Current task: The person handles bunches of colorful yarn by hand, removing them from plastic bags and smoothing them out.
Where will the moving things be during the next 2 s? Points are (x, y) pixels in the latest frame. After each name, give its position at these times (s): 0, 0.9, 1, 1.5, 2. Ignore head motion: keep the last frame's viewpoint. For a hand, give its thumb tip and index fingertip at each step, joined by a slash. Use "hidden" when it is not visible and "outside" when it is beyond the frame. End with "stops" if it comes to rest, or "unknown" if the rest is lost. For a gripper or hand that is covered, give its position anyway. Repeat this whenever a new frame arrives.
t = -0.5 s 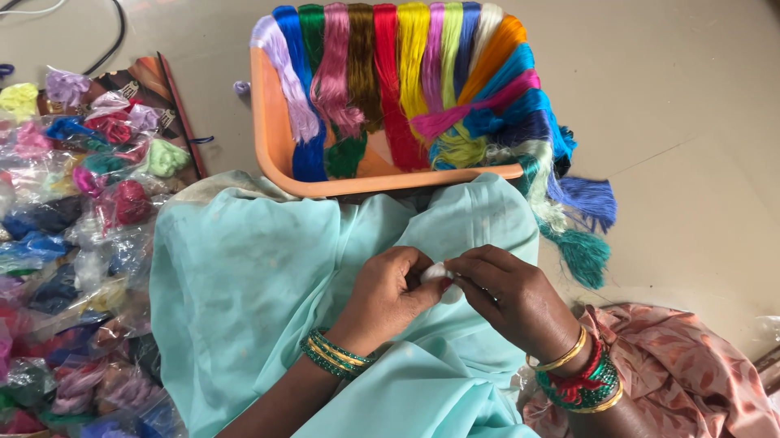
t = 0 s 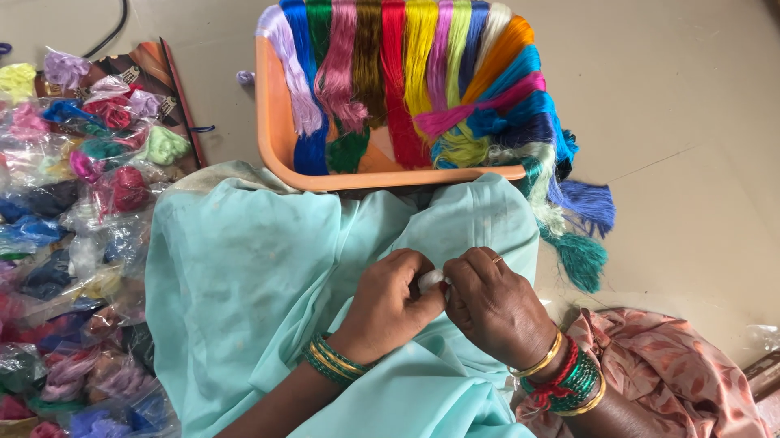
small white yarn bunch: (433, 280) (448, 282) (444, 287) (443, 279) (451, 267)
left hand: (442, 290)/(427, 283) (433, 286)/(435, 274) (430, 286)/(434, 273) (440, 286)/(426, 279) (430, 273)/(427, 264)
right hand: (449, 295)/(447, 274) (466, 287)/(459, 279) (468, 287)/(461, 277) (467, 288)/(454, 263) (480, 279)/(473, 263)

